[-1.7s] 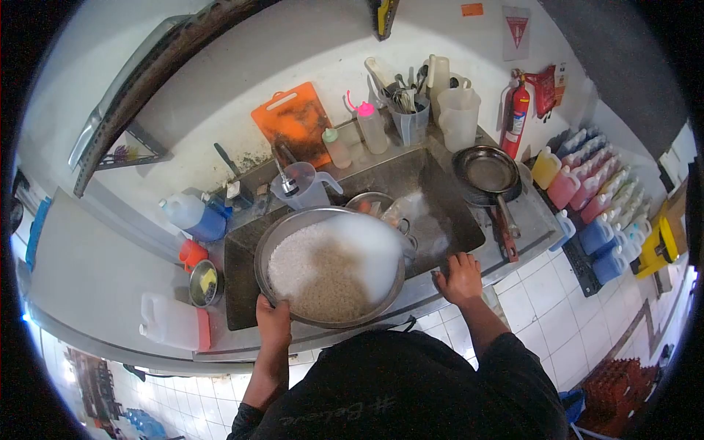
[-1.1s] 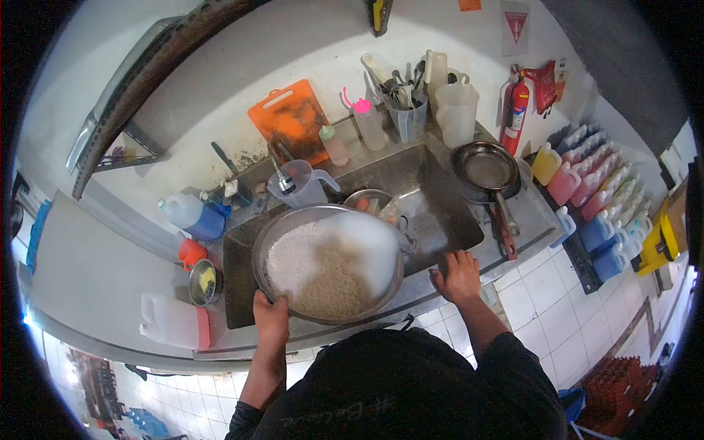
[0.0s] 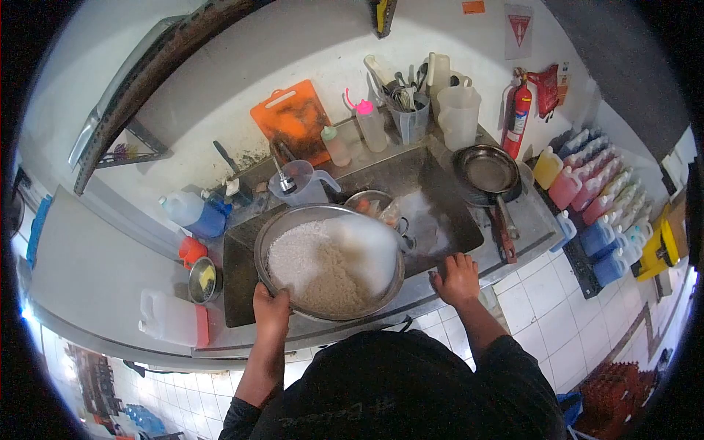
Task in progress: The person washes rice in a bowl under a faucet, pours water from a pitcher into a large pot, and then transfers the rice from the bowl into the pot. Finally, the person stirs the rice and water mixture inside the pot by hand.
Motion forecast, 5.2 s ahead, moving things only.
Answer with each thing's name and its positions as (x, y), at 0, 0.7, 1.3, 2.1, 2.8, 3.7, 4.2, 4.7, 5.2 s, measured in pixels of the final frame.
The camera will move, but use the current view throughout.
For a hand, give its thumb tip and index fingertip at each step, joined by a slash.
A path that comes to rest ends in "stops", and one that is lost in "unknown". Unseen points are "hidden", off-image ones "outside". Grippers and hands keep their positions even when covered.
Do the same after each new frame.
large steel bowl of rice: (329, 263) (331, 262) (331, 261) (329, 261) (329, 261) (311, 269) (289, 278) (278, 284) (275, 283)
left hand: (284, 292)/(282, 281) (288, 286)/(284, 278) (288, 284)/(284, 278) (288, 285)/(283, 280) (289, 282)/(284, 275) (283, 316)/(278, 310) (283, 324)/(274, 322) stops
right hand: (436, 276)/(449, 262) (436, 276)/(448, 262) (436, 276)/(449, 262) (436, 276)/(448, 263) (435, 275)/(448, 261) (431, 260)/(443, 246) (332, 184)/(333, 176) (322, 183)/(323, 177) (348, 190)/(347, 183)

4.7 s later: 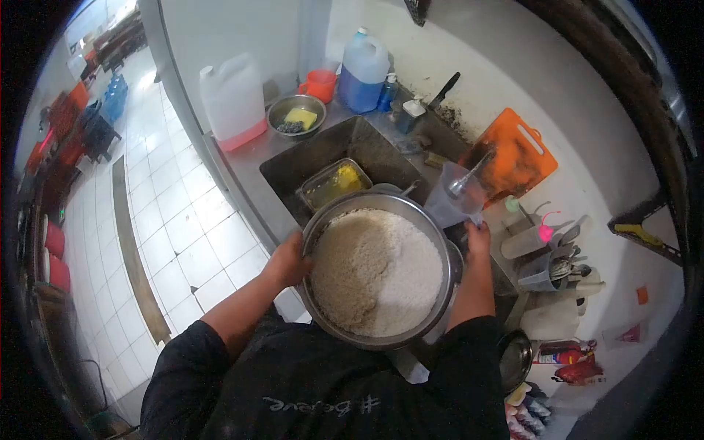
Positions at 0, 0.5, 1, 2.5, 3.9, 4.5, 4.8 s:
large steel bowl of rice: (376, 269) (376, 267) (385, 271) (389, 275) (240, 233) hidden hidden
small clear measuring jug: (454, 197) (454, 197) (454, 197) (457, 197) (262, 285) (126, 130) (122, 99)
left hand: (309, 260)/(302, 243) (310, 257)/(302, 243) (310, 257)/(303, 244) (311, 257)/(302, 238) (132, 246)/(141, 228) unknown
right hand: (467, 222)/(470, 218) (468, 251)/(473, 247) (467, 267)/(473, 261) (474, 210)/(477, 210) (310, 373)/(347, 362) (124, 106)/(135, 91) (123, 80)/(128, 72)

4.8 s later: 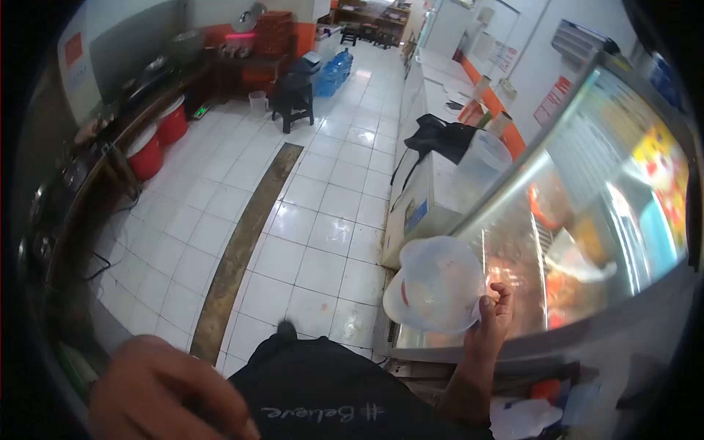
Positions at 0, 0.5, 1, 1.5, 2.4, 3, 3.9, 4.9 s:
small clear measuring jug: (436, 285) (450, 158) (482, 145) (488, 148) (483, 134) (483, 120) stops
right hand: (482, 301)/(494, 286) (470, 181)/(488, 178) (496, 155)/(506, 156) (495, 137)/(503, 140) (493, 122)/(504, 121) (494, 114)/(503, 113) stops

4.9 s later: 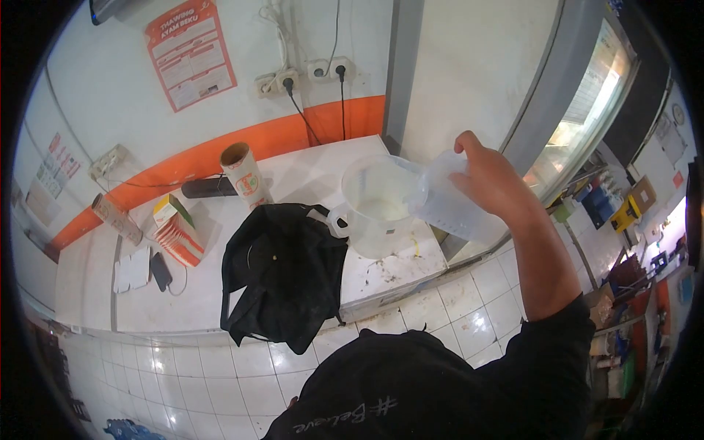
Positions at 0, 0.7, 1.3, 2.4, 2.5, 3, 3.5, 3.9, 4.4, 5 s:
small clear measuring jug: (455, 200) (463, 254) (484, 255) (595, 303) (601, 299) (631, 259) (628, 171) (609, 135) (601, 130) (586, 110)
left hand: (307, 383)/(292, 375) (295, 391)/(282, 379) (319, 382)/(304, 373) (515, 282)/(509, 271) (510, 276)/(504, 268) (557, 226)/(552, 224) (562, 223)/(557, 222) (557, 222)/(553, 224) (563, 216)/(559, 218) (590, 218)/(585, 223)
right hand: (460, 176)/(464, 153) (491, 272)/(501, 262) (520, 268)/(528, 255) (604, 314)/(606, 313) (609, 307)/(611, 306) (636, 261)/(637, 263) (632, 175)/(632, 173) (609, 144)/(609, 144) (608, 131)/(608, 131) (592, 110)/(592, 109)

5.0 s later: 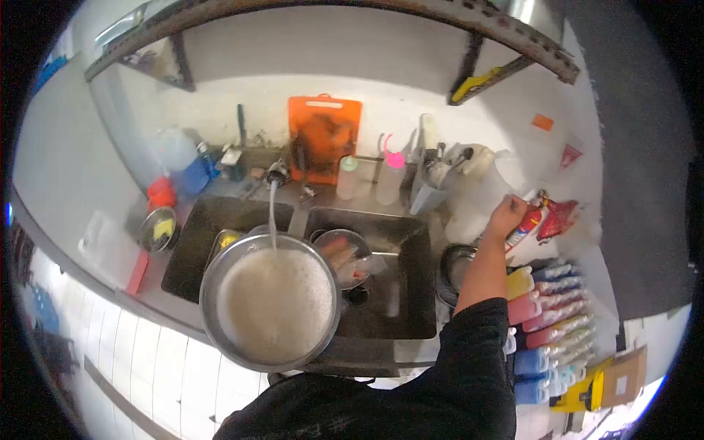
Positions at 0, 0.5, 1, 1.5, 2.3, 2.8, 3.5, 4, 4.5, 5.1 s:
large steel bowl of rice: (271, 301) (271, 301) (261, 301) (259, 299) (257, 298) (250, 293) (250, 293) (250, 293) hidden hidden
small clear measuring jug: (486, 196) (473, 207) (473, 207) (473, 207) (473, 207) (473, 207) hidden hidden hidden hidden
left hand: (249, 417)/(242, 411) (208, 370)/(201, 361) (206, 290)/(202, 267) (204, 291)/(201, 267) (206, 298)/(201, 268) (175, 344)/(167, 329) outside outside (118, 414)/(122, 418) (75, 368)/(77, 370)
right hand: (508, 198)/(511, 197) (368, 271)/(377, 251) (271, 284)/(293, 265) (235, 319)/(241, 289) (273, 277)/(276, 263) (266, 229)/(272, 242) (244, 264)/(248, 252) (152, 272)/(164, 269) (43, 276)/(41, 265) (53, 269)/(54, 262)

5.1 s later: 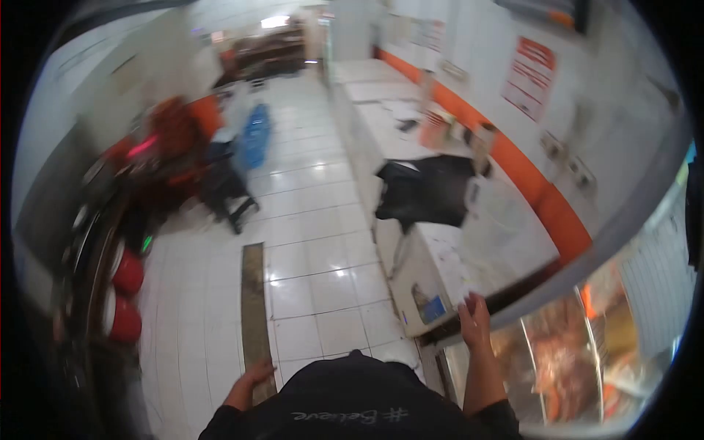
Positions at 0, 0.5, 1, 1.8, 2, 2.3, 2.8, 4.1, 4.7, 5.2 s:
large translucent pitcher: (492, 225) (492, 225) (496, 223) (449, 183) (398, 158) (288, 146) (171, 169) (97, 176) (85, 183) (84, 180)
left hand: (278, 369)/(274, 361) (461, 189)/(467, 176) (487, 187)/(491, 183) (420, 154)/(424, 149) (363, 138)/(365, 133) (253, 141)/(255, 135) (147, 174)/(144, 171) (88, 178)/(85, 180) (78, 181)/(76, 183) (76, 171)/(75, 174)
right hand: (462, 306)/(471, 295) (516, 235)/(528, 235) (516, 226)/(526, 226) (474, 164)/(480, 160) (419, 136)/(423, 128) (297, 122)/(300, 118) (174, 145)/(174, 143) (97, 160)/(96, 160) (87, 168)/(85, 168) (86, 167)/(85, 170)

